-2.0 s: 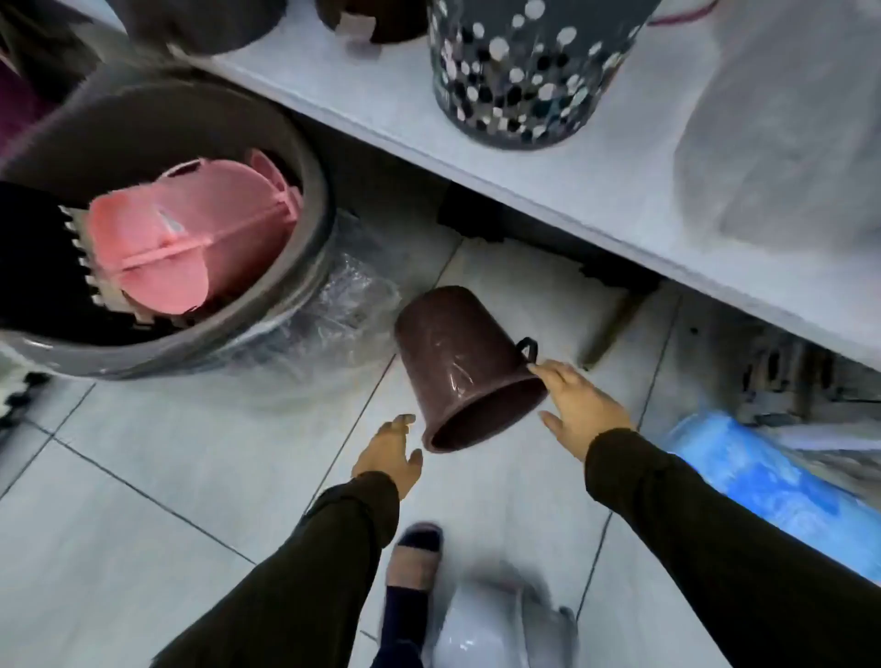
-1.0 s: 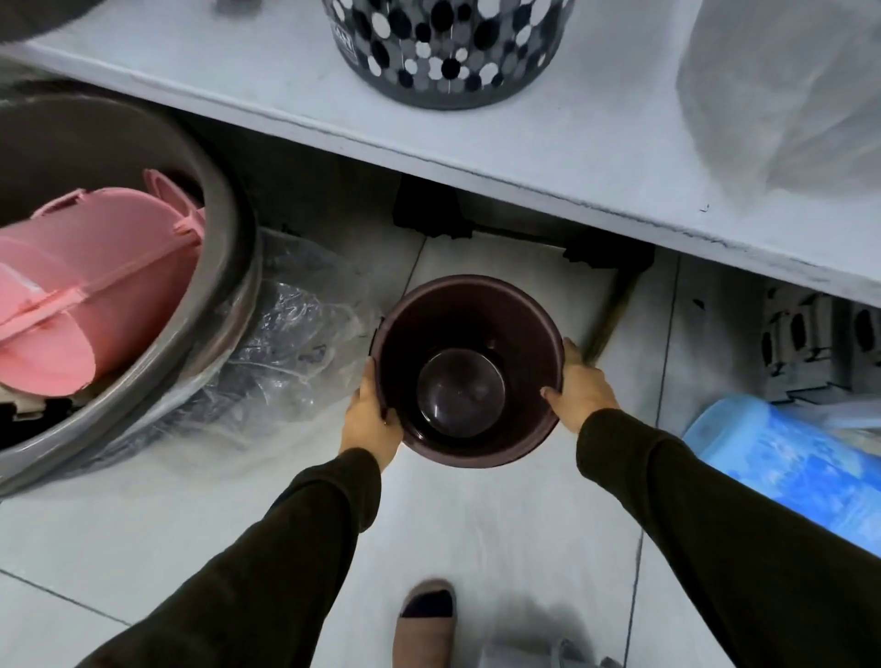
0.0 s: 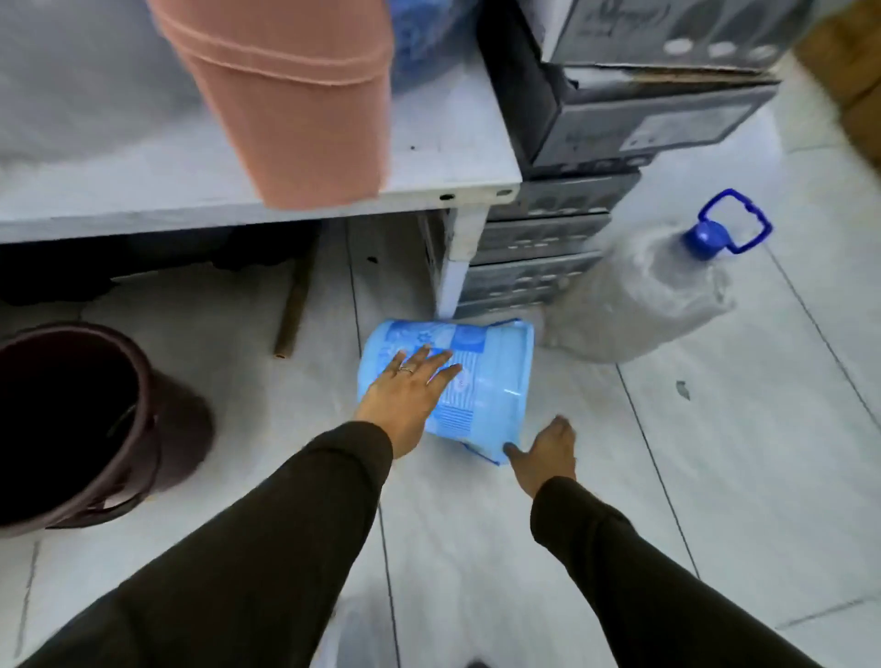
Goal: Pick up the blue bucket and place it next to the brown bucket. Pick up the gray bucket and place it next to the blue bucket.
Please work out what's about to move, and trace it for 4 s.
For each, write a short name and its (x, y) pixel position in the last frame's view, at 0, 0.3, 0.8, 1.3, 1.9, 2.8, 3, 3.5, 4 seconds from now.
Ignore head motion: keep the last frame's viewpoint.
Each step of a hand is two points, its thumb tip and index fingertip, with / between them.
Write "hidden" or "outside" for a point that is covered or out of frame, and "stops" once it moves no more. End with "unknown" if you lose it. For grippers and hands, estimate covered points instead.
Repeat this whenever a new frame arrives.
blue bucket: (452, 383) (431, 363) (461, 384) (438, 375) (438, 375) (438, 375) (438, 375) (437, 371) (407, 439)
left hand: (414, 403)/(456, 356) (519, 367)/(539, 364) (393, 413)/(404, 423) (349, 484)/(386, 430) outside outside outside (394, 423)/(370, 405) (288, 426)/(293, 428)
right hand: (506, 443)/(558, 419) (509, 417)/(511, 423) (480, 458)/(458, 456) (474, 483)/(454, 416) outside outside outside/(382, 642) (490, 414)/(501, 414) (486, 464)/(493, 443)

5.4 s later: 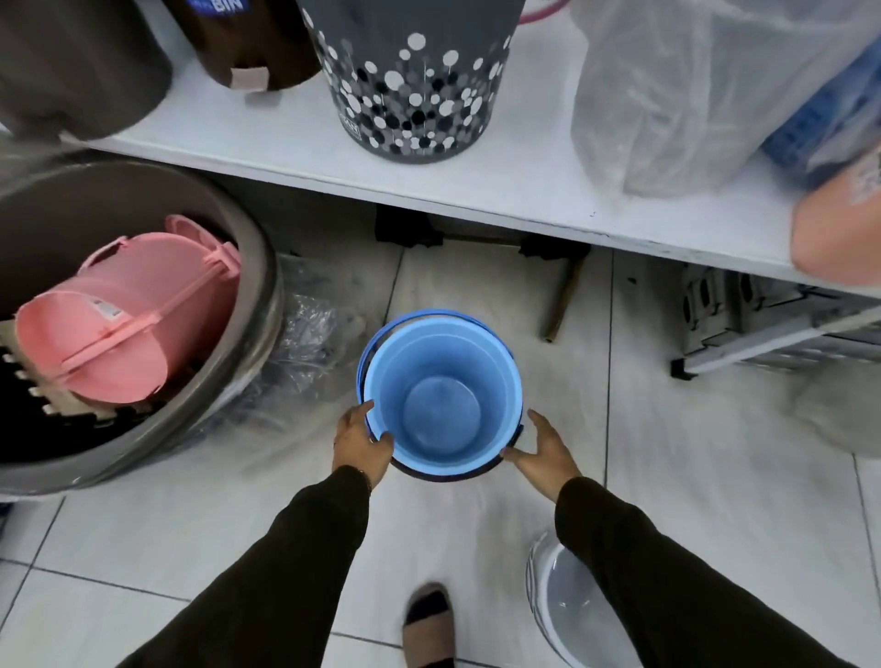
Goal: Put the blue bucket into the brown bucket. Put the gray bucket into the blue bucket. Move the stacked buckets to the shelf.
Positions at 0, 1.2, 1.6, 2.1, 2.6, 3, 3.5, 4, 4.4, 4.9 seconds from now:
brown bucket: (443, 471) (443, 471) (443, 471) (443, 477) (443, 484) (444, 516) (463, 653) hidden hidden outside
blue bucket: (442, 394) (404, 392) (404, 392) (404, 392) (445, 397) (446, 423) (470, 493) hidden hidden outside
small gray bucket: (581, 606) (636, 490) (491, 382) (450, 406) (449, 402) (450, 420) (470, 440) outside hidden outside
left hand: (386, 437)/(372, 406) (623, 588)/(552, 527) (470, 480)/(445, 478) (404, 434)/(364, 441) (407, 426)/(371, 406) (402, 452)/(358, 429) (376, 551)/(297, 490) unknown
right hand: (501, 452)/(516, 414) (764, 593)/(768, 588) (603, 438)/(619, 425) (492, 431)/(525, 421) (493, 426)/(510, 410) (499, 455)/(520, 440) (598, 565)/(626, 511) unknown

